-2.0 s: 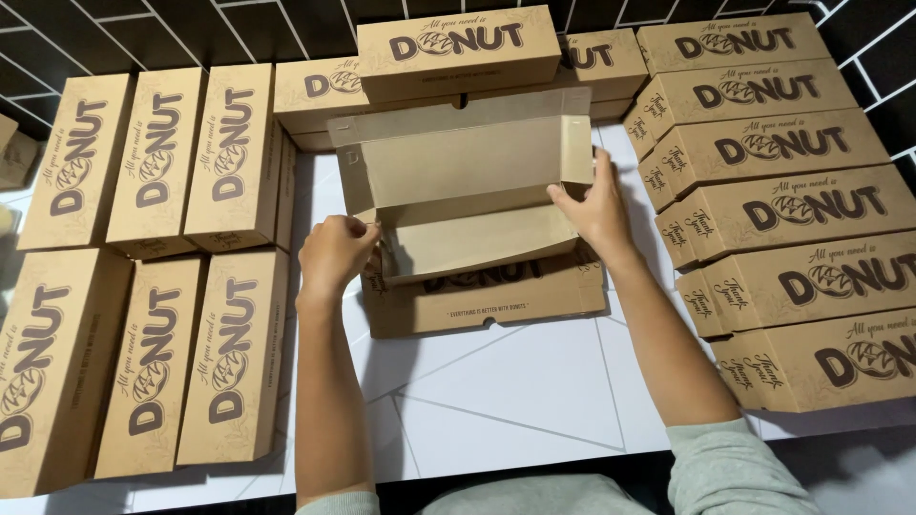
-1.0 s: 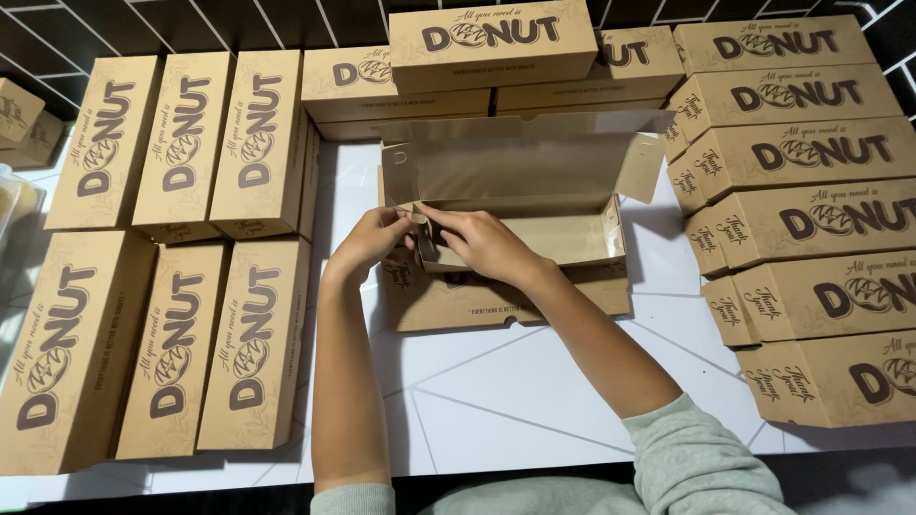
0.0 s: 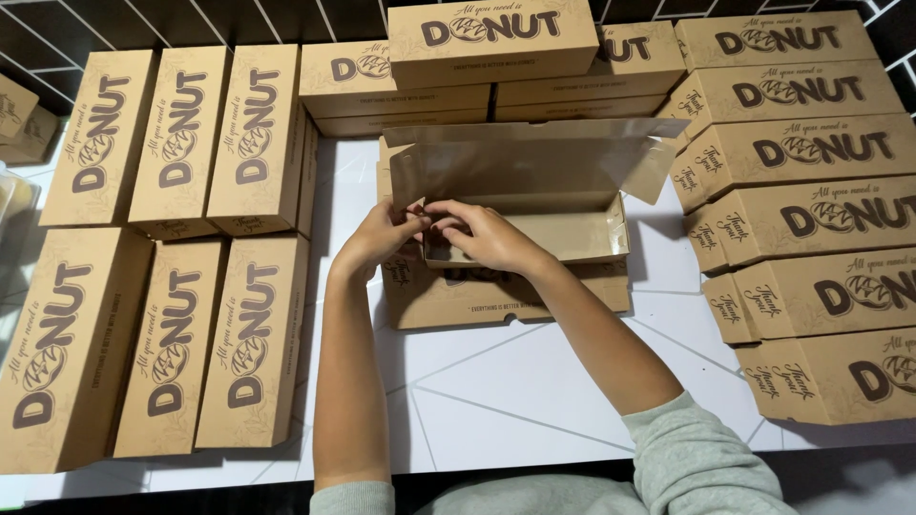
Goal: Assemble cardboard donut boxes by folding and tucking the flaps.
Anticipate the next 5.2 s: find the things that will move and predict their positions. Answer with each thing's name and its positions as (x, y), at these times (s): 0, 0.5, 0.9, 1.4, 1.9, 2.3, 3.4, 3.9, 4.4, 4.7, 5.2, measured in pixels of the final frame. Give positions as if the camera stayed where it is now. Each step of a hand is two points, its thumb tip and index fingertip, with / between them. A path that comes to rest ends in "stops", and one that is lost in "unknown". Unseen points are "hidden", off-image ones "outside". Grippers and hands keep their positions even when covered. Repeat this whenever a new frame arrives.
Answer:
folded cardboard donut box: (522, 197) (507, 190) (478, 182) (411, 201) (417, 197) (412, 189) (416, 184) (411, 186) (410, 186) (423, 195) (508, 202)
left hand: (431, 224)/(423, 213) (409, 207)/(385, 201) (492, 206)/(472, 190) (517, 217)/(498, 200) (518, 219)/(506, 213) (514, 217)/(508, 212) (514, 214)/(508, 201) (514, 212)/(499, 202) (503, 211)/(495, 210) (531, 221)/(519, 199) (395, 203)/(393, 179)
right hand: (446, 234)/(426, 207) (597, 168)/(641, 113) (599, 158)/(593, 130) (531, 211)/(518, 194) (540, 203)/(544, 192) (533, 224)/(527, 204) (526, 213)/(529, 199) (525, 211)/(517, 197) (512, 229)/(517, 170) (534, 207)/(533, 165) (638, 169)/(628, 125)

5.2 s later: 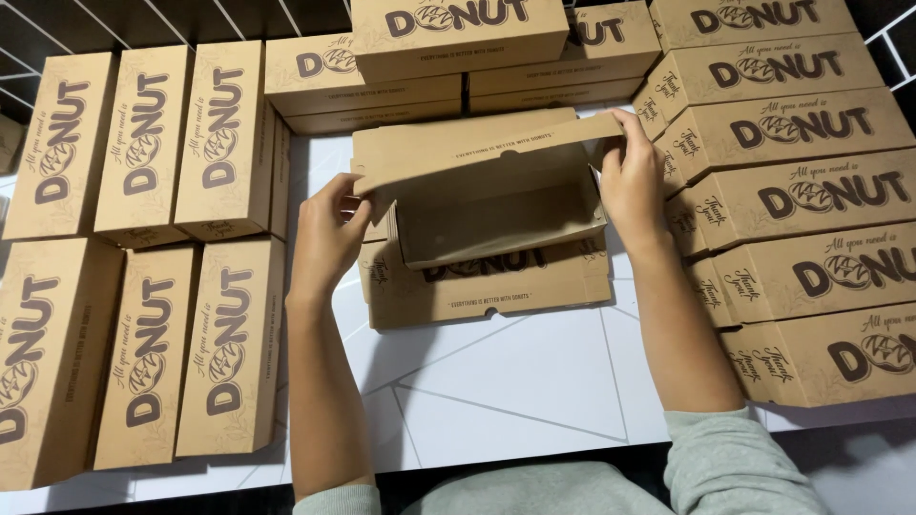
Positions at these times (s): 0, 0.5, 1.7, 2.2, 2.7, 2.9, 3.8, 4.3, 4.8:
folded cardboard donut box: (490, 193) (573, 208) (576, 192) (559, 190) (476, 202) (476, 198) (471, 175) stops
left hand: (373, 199)/(370, 174) (457, 227)/(463, 207) (482, 222)/(473, 204) (472, 219)/(447, 199) (359, 193)/(356, 155) (352, 193)/(355, 175) (391, 180)/(369, 159) (414, 196)/(368, 150) (393, 208)/(357, 169)
right hand: (621, 154)/(609, 109) (506, 208)/(499, 246) (503, 199)/(496, 195) (488, 220)/(467, 201) (590, 204)/(617, 147) (589, 182)/(592, 148) (557, 178)/(553, 135) (550, 197)/(548, 138) (552, 166)/(565, 130)

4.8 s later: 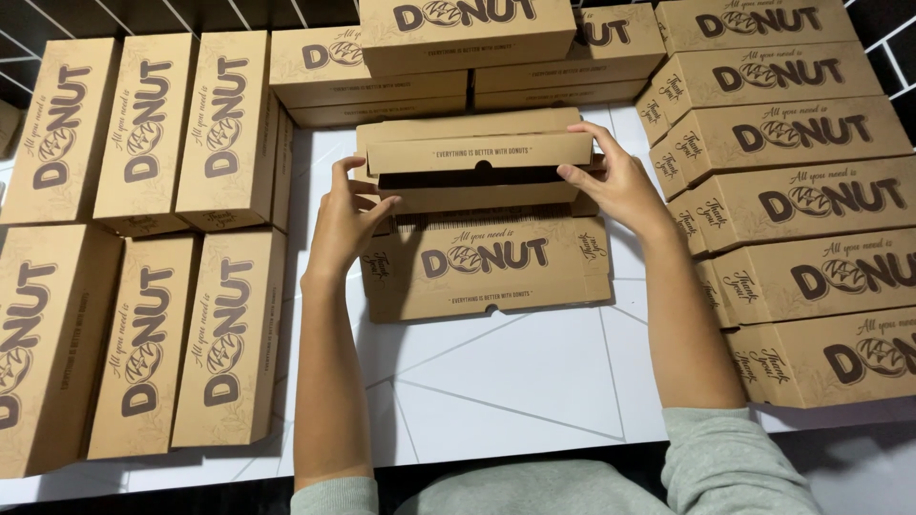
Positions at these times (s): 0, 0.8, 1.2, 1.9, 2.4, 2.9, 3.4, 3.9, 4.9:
folded cardboard donut box: (481, 172) (471, 163) (472, 166) (480, 220) (182, 369) (121, 385) (120, 348) stops
flat cardboard donut box blank: (482, 225) (482, 225) (482, 225) (482, 225) (482, 225) (482, 225) (482, 225) (489, 204) (549, 132)
left hand: (398, 205)/(363, 165) (371, 191)/(367, 170) (381, 187)/(374, 177) (469, 239)/(452, 208) (209, 376)/(124, 326) (164, 371)/(98, 370) (385, 332)/(373, 299) (450, 299)/(452, 273) (295, 125)/(269, 132)
right hand: (558, 168)/(571, 132) (570, 192)/(566, 147) (565, 195)/(556, 158) (559, 196)/(544, 176) (558, 197)/(542, 177) (555, 206)/(539, 187) (512, 294)/(508, 230) (519, 308)/(510, 254) (783, 90)/(797, 81)

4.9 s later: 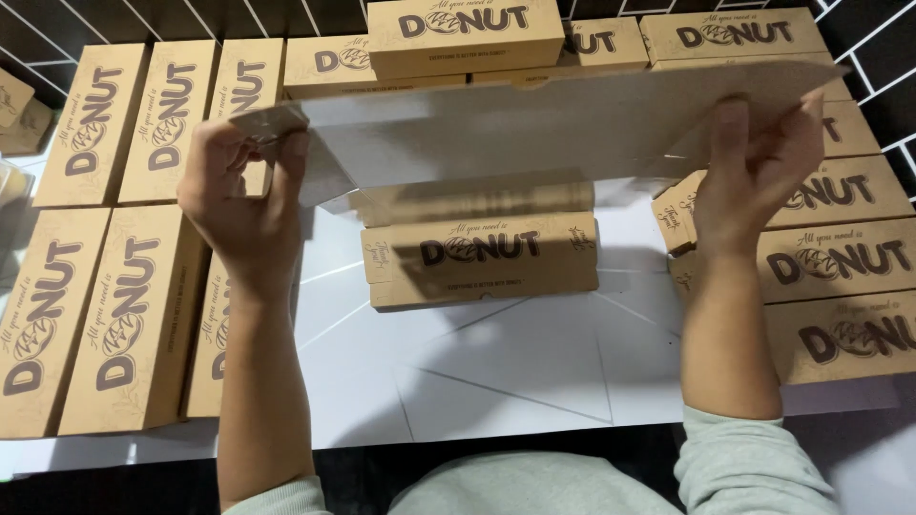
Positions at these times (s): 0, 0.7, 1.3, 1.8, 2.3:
flat cardboard donut box blank: (515, 136) (476, 212) (471, 195) (468, 198) (459, 188)
left hand: (296, 129)/(273, 135) (465, 307)/(452, 287) (460, 267)/(461, 235) (463, 280)/(453, 239) (444, 265)/(439, 224)
right hand: (728, 103)/(741, 96) (553, 144)/(573, 122) (466, 291)/(465, 244) (467, 284)/(471, 242) (485, 257)/(502, 216)

